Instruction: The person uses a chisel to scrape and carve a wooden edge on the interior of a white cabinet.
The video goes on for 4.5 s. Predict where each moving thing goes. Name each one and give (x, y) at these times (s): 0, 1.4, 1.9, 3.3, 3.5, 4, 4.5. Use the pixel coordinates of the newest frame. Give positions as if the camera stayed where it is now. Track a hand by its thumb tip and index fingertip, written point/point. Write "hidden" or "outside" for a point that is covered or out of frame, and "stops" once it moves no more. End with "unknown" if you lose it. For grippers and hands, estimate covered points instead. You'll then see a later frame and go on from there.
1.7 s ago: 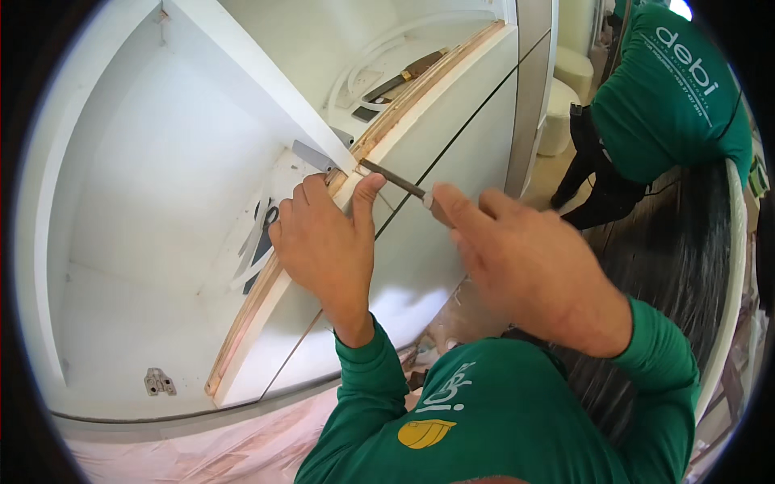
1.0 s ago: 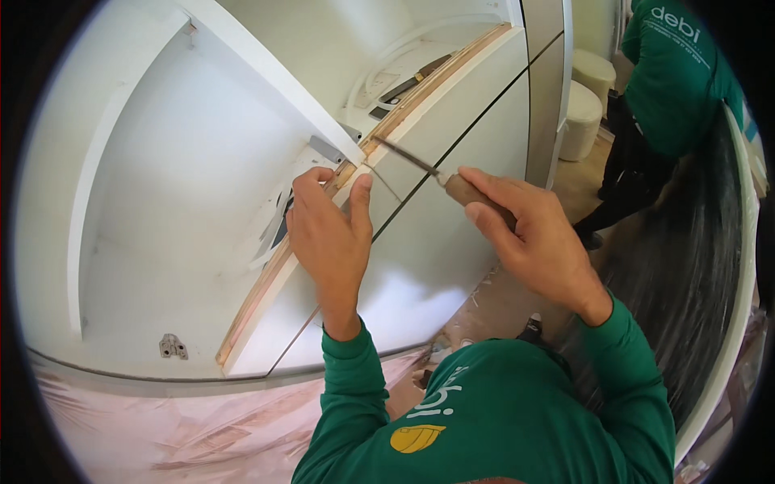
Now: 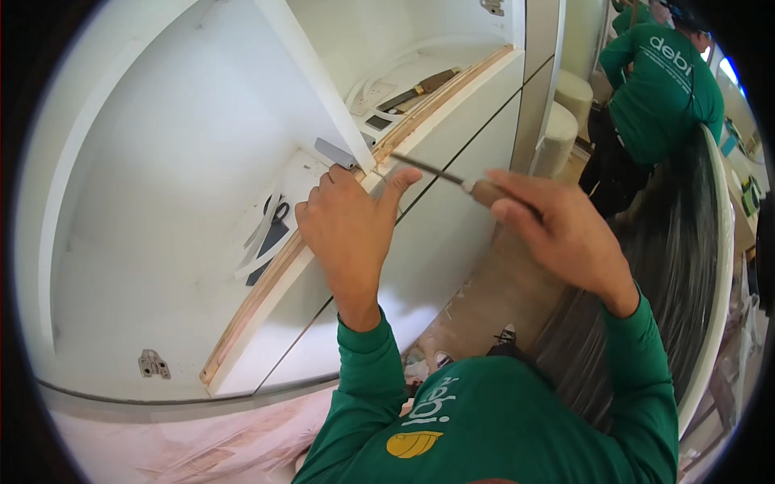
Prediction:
narrow chisel with wooden handle: (469, 185) (438, 102) (439, 112) stops
left hand: (414, 171)/(349, 190) (418, 142)/(348, 184) (406, 142)/(351, 182) (394, 147)/(339, 180) stops
right hand: (505, 207)/(498, 175) (468, 100)/(440, 98) (464, 108)/(437, 106) (457, 106)/(432, 104) stops

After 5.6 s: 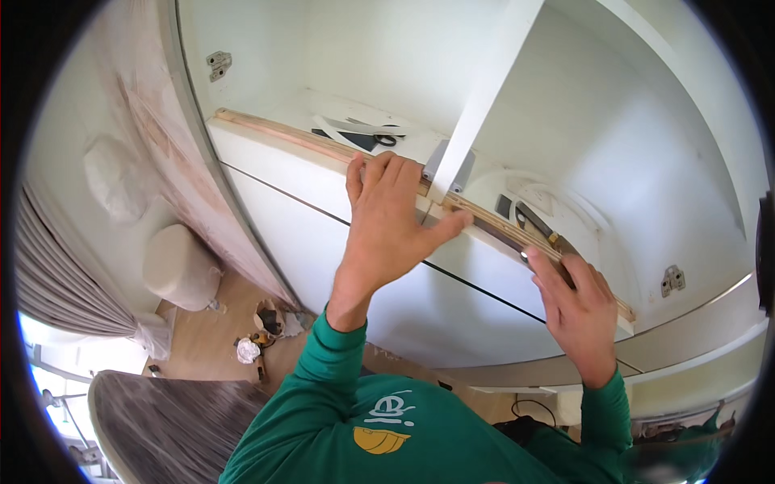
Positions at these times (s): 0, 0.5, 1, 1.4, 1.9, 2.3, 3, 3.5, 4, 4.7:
narrow chisel with wooden handle: (526, 252) (525, 254) (522, 252) (569, 259) (611, 230) (618, 233) (624, 229) (627, 228) (622, 229) (540, 318)
left hand: (466, 219)/(422, 181) (461, 222)/(427, 174) (460, 224)/(428, 175) (432, 243)/(404, 189) (272, 198)/(252, 177) (402, 263)/(408, 204) (439, 193)/(454, 190) (461, 184)/(475, 179) (315, 137)/(314, 130) (436, 285)/(455, 269)
right hand: (543, 282)/(532, 249) (543, 283)/(531, 253) (537, 282)/(527, 249) (570, 285)/(578, 250) (611, 259)/(621, 230) (618, 261)/(626, 236) (621, 258)/(630, 235) (623, 258)/(631, 236) (621, 253)/(628, 238) (525, 329)/(530, 310)

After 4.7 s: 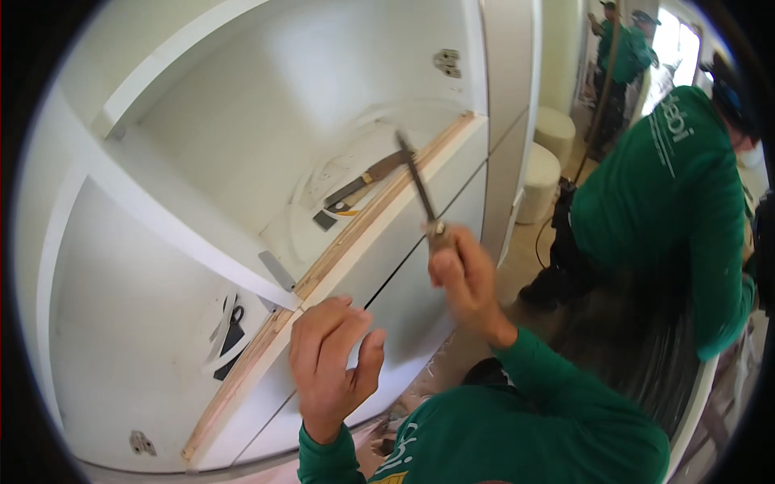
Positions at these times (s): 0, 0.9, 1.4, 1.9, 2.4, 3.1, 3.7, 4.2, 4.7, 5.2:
narrow chisel with wooden handle: (435, 226) (514, 255) (541, 235) (461, 158) (432, 151) (437, 143) (443, 142) (450, 139) stops
left hand: (374, 330)/(361, 315) (439, 108)/(441, 92) (419, 124)/(417, 119) (447, 197)/(426, 186) (401, 199)/(390, 182) (408, 197)/(398, 186) (409, 202)/(401, 184) (421, 196)/(410, 181) (427, 200)/(417, 185) (427, 205)/(414, 187)
right hand: (440, 247)/(425, 233) (523, 277)/(505, 268) (547, 256)/(532, 245) (453, 175)/(437, 176) (404, 190)/(394, 170) (395, 163)/(400, 173) (387, 149)/(406, 171) (398, 143)/(416, 163) (399, 153)/(412, 172) (397, 161)/(418, 178)

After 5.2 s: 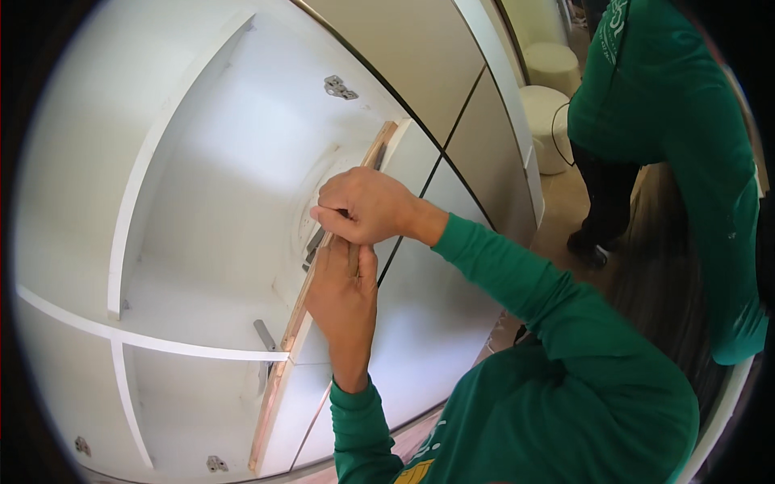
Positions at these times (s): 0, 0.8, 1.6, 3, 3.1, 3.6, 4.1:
narrow chisel with wooden handle: (374, 168) (373, 170) (365, 225) (399, 192) (411, 193) (397, 198) (440, 192)
left hand: (363, 247)/(347, 232) (361, 247)/(347, 234) (370, 234)/(347, 215) (432, 234)/(410, 217) (439, 233)/(428, 211) (355, 174)/(334, 153) (397, 174)/(367, 151)
right hand: (316, 221)/(348, 222) (317, 211)/(349, 216) (327, 189)/(364, 190) (411, 257)/(429, 208) (433, 239)/(444, 201) (398, 223)/(391, 231) (439, 226)/(444, 205)

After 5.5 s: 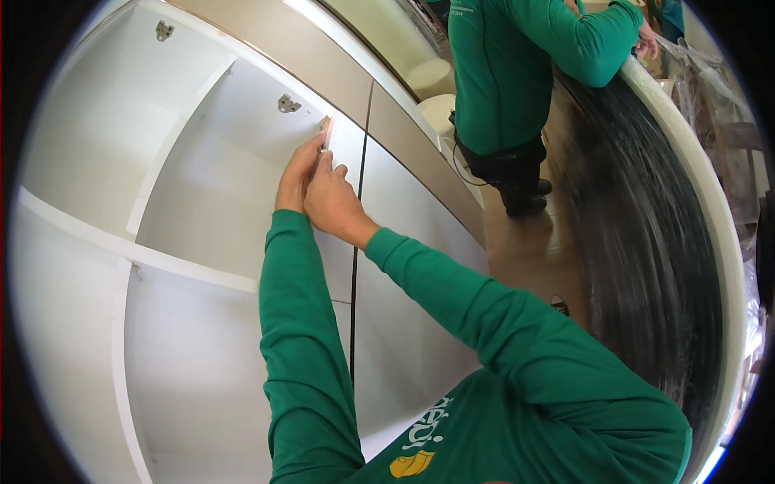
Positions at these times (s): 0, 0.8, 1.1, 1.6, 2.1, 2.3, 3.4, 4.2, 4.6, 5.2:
narrow chisel with wooden handle: (326, 148) (330, 140) (310, 163) (301, 78) (293, 96) (290, 93) (260, 217) (280, 178) (295, 153) (295, 153)
wide chisel with wooden handle: (303, 215) (303, 215) (303, 215) (303, 215) (303, 215) (303, 215) (303, 215) (274, 140) (284, 97) (287, 104)
left hand: (324, 131)/(335, 135) (324, 132)/(332, 134) (313, 135)/(305, 123) (317, 89)/(311, 80) (310, 104)/(309, 112) (314, 112)/(317, 122) (266, 245)/(265, 251) (281, 155)/(262, 169) (273, 92)/(280, 96) (270, 111)/(285, 112)
right hand: (311, 185)/(330, 161) (308, 176)/(329, 161) (320, 170)/(332, 158) (287, 44)/(291, 21) (252, 78)/(240, 84) (244, 82)/(233, 89) (272, 163)/(265, 156) (257, 127)/(254, 124) (256, 86)/(256, 92) (266, 93)/(252, 102)

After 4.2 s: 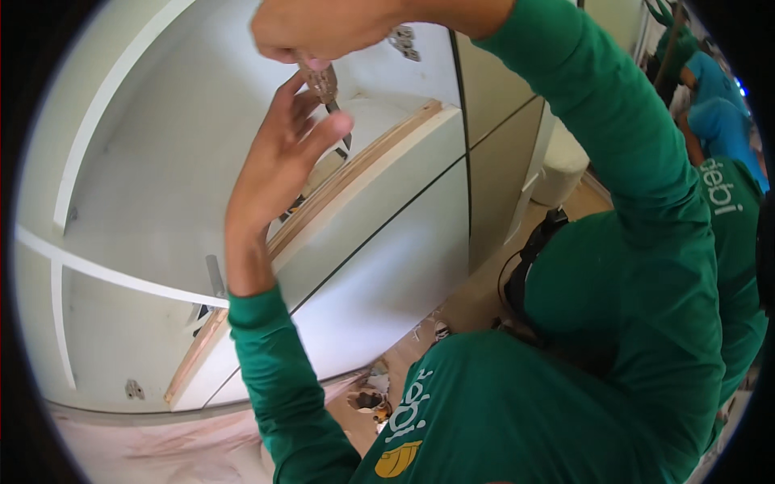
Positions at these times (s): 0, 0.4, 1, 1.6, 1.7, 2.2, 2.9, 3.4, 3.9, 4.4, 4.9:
narrow chisel with wooden handle: (296, 160) (323, 173) stops
wide chisel with wooden handle: (328, 97) (420, 40) (420, 47) (422, 68) (426, 73) (405, 63) (434, 60) (436, 61) (435, 58) (442, 51) (441, 58)
left hand: (332, 113)/(308, 91) (399, 12)/(411, 22) (378, 28)/(400, 46) (378, 45)/(399, 61) (382, 51)/(401, 66) (431, 27)/(424, 60) (418, 52)/(415, 82) (425, 47)/(424, 75) (417, 40)/(417, 68) (424, 37)/(420, 72) (428, 36)/(422, 74)
right hand: (325, 49)/(332, 35) outside (370, 17)/(344, 5) (394, 43)/(363, 28) (417, 58)/(382, 36) (172, 1)/outside (162, 33)/(199, 24) (204, 5)/(232, 15) unknown

